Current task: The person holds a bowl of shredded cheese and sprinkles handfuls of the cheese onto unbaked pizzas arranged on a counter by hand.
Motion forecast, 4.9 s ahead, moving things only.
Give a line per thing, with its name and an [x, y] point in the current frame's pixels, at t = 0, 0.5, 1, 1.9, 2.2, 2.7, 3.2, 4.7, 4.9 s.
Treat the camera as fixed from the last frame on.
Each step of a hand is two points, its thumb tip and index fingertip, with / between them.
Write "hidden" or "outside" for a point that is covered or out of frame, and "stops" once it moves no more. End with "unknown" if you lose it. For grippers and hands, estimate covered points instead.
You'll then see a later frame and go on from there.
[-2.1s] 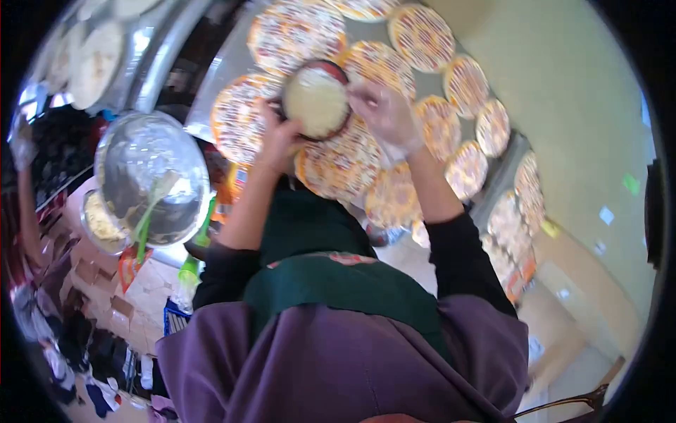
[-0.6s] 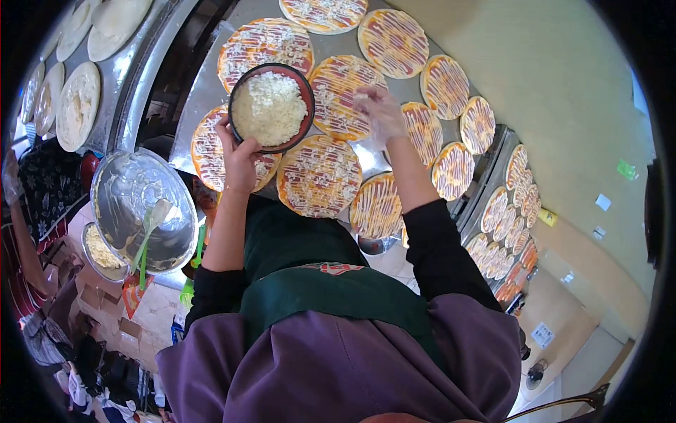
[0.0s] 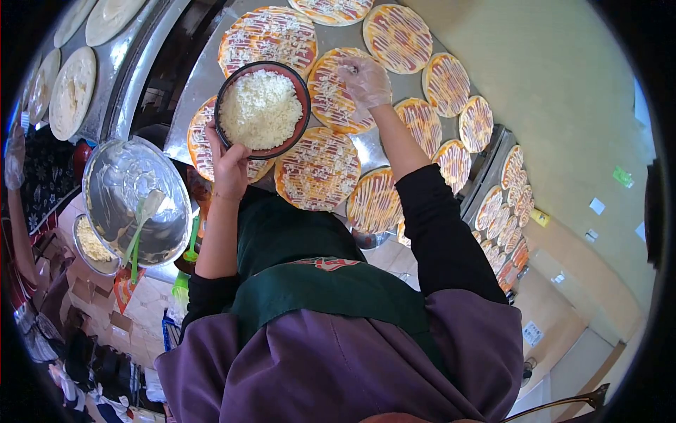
black and red bowl of shredded cheese: [263, 110] [258, 112] [259, 116] [271, 117] [293, 106] [341, 105] [349, 98] [277, 101] [275, 103]
left hand: [242, 147]/[223, 118] [238, 150]/[219, 120] [239, 153]/[220, 121] [250, 152]/[231, 122] [273, 135]/[257, 109] [321, 127]/[305, 99] [334, 120]/[313, 92] [254, 134]/[236, 102] [252, 137]/[233, 105]
right hand: [342, 69]/[341, 64] [364, 65]/[362, 61] [373, 68]/[372, 63] [358, 100]/[356, 91] [373, 96]/[368, 85] [330, 129]/[330, 104] [336, 116]/[346, 98] [378, 97]/[379, 91] [380, 98]/[378, 94]

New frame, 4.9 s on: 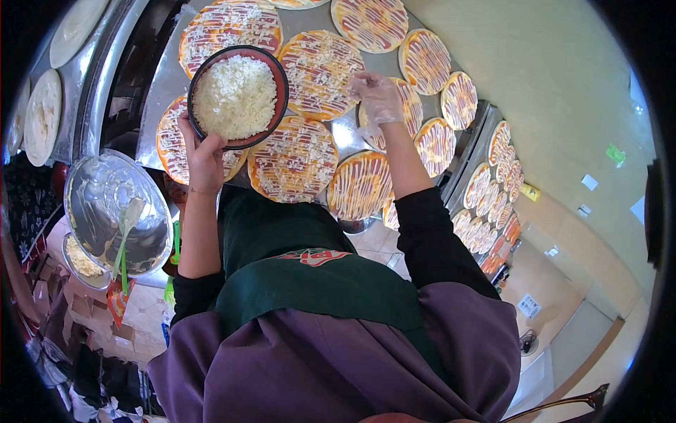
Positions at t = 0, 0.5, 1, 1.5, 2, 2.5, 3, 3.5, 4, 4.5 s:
black and red bowl of shredded cheese: [238, 97] [232, 104] [230, 102] [227, 104] [220, 107] [240, 99] [321, 90] [347, 54] [364, 33] [331, 38]
left hand: [216, 137]/[195, 106] [212, 144]/[192, 111] [211, 142]/[190, 112] [206, 145]/[188, 111] [199, 149]/[182, 114] [220, 133]/[199, 106] [297, 105]/[288, 80] [332, 69]/[312, 49] [352, 45]/[330, 29] [308, 58]/[290, 36]
right hand: [352, 80]/[350, 76] [358, 50]/[356, 47] [360, 93]/[359, 88] [341, 114]/[340, 104] [330, 106]/[323, 92] [315, 93]/[317, 79] [310, 84]/[318, 62] [336, 71]/[343, 53] [392, 30]/[390, 22] [411, 19]/[410, 15]

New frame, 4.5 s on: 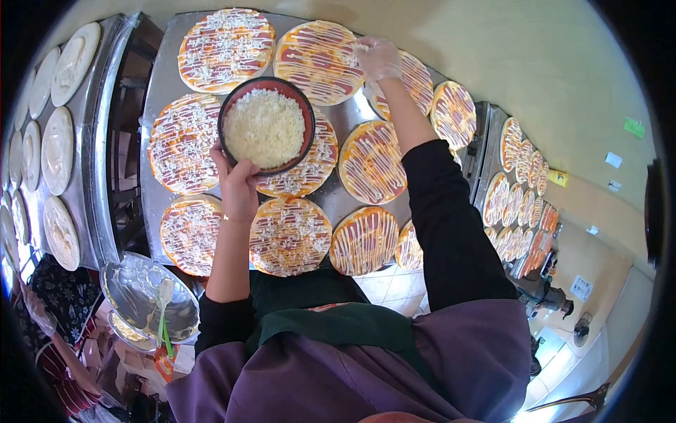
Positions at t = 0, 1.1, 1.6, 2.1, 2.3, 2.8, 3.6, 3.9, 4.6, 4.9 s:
black and red bowl of shredded cheese: [266, 126] [230, 172] [236, 126] [280, 102] [273, 101] [286, 91] [235, 144] [233, 165] [224, 176] [220, 178]
left hand: [248, 162]/[228, 140] [218, 213]/[197, 182] [224, 159]/[205, 141] [263, 127]/[248, 107] [262, 124]/[242, 108] [282, 112]/[258, 100] [225, 180]/[204, 156] [218, 208]/[200, 177] [212, 219]/[191, 187] [211, 223]/[190, 188]
right hand: [360, 51]/[359, 45] [305, 67]/[288, 67] [298, 72]/[293, 65] [268, 124]/[258, 104] [286, 113]/[277, 96] [284, 104]/[285, 89] [324, 41]/[322, 40] [349, 51]/[347, 45] [329, 42]/[332, 41] [320, 52]/[316, 43]

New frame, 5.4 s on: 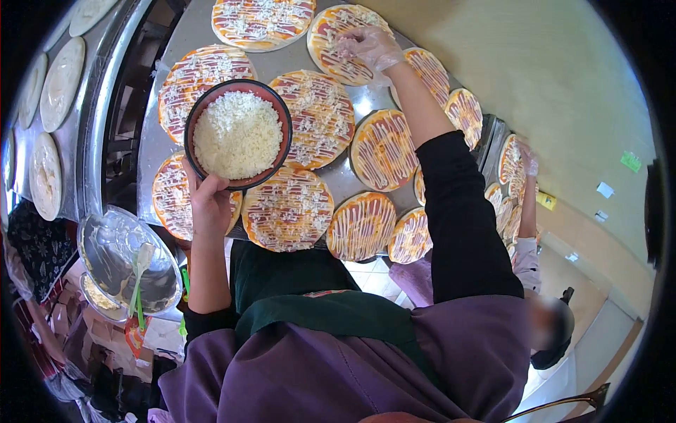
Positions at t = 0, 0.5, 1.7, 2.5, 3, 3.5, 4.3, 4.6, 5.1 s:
black and red bowl of shredded cheese: [238, 134] [235, 136] [253, 133] [271, 121] [295, 94] [330, 71] [336, 54] [316, 51] [268, 88]
left hand: [220, 180]/[203, 140] [217, 182]/[200, 146] [234, 178]/[215, 139] [248, 159]/[229, 123] [274, 125]/[256, 103] [312, 92]/[294, 72] [331, 74]/[302, 59] [305, 76]/[277, 62] [253, 133]/[230, 95]
right hand: [339, 45]/[339, 44] [338, 16]/[338, 13] [375, 34]/[373, 32] [372, 76]/[369, 65] [376, 74]/[373, 62] [366, 65]/[360, 52] [378, 55]/[374, 48] [396, 50]/[396, 44] [382, 64]/[382, 60]

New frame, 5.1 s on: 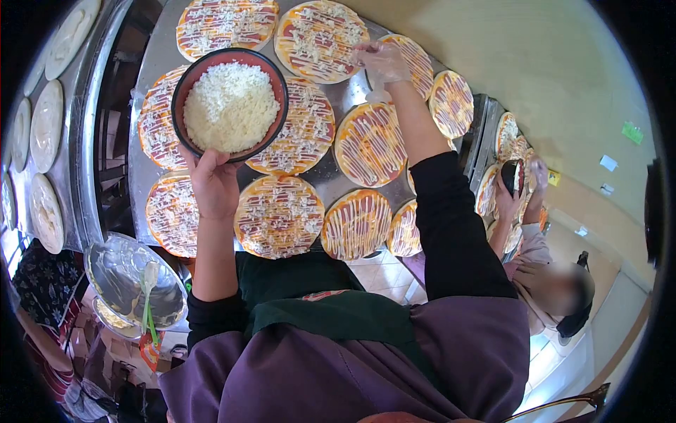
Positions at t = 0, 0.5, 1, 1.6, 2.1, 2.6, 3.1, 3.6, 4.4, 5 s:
black and red bowl of shredded cheese: [230, 105] [213, 134] [206, 142] [204, 147] [254, 101] [349, 103] [398, 97] [399, 89] [339, 121] [330, 131]
left hand: [221, 153]/[196, 119] [203, 181]/[185, 149] [201, 191]/[176, 158] [199, 198]/[176, 162] [236, 136]/[215, 115] [325, 116]/[314, 91] [384, 110]/[366, 88] [389, 101]/[370, 81] [322, 152]/[297, 115] [311, 166]/[291, 126]
right hand: [354, 57]/[355, 53] [321, 54]/[317, 50] [306, 48]/[302, 43] [303, 15]/[300, 12] [323, 32]/[312, 24] [336, 121]/[328, 101] [379, 110]/[384, 96] [435, 91]/[433, 83] [425, 49]/[421, 43] [392, 62]/[382, 56]

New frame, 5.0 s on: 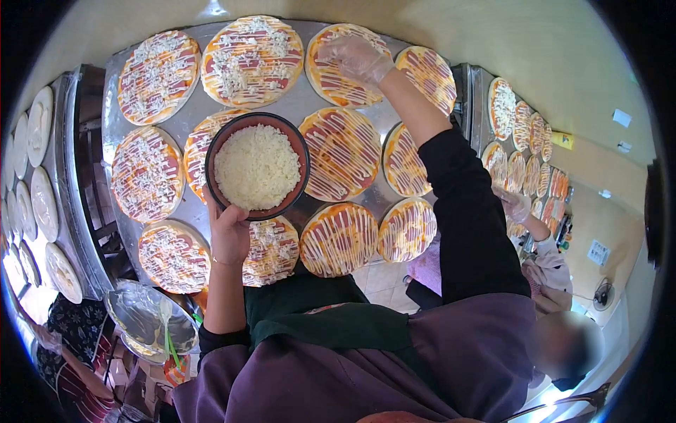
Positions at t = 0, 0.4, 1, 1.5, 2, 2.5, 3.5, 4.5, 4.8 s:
black and red bowl of shredded cheese: [258, 166] [254, 173] [254, 160] [305, 105] [338, 91] [306, 90] [256, 161] [252, 169] [252, 170]
left hand: [241, 211]/[220, 171] [237, 220]/[217, 178] [239, 203]/[219, 170] [286, 128]/[270, 109] [324, 113]/[300, 92] [295, 117]/[272, 100] [242, 205]/[220, 165] [236, 215]/[219, 176] [235, 217]/[220, 178]
right hand: [331, 58]/[317, 56] [344, 82]/[337, 79] [346, 88]/[333, 78] [338, 93]/[331, 80] [326, 113]/[330, 90] [365, 83]/[364, 71] [373, 52]/[371, 49] [370, 35]/[372, 26] [359, 54]/[354, 49]

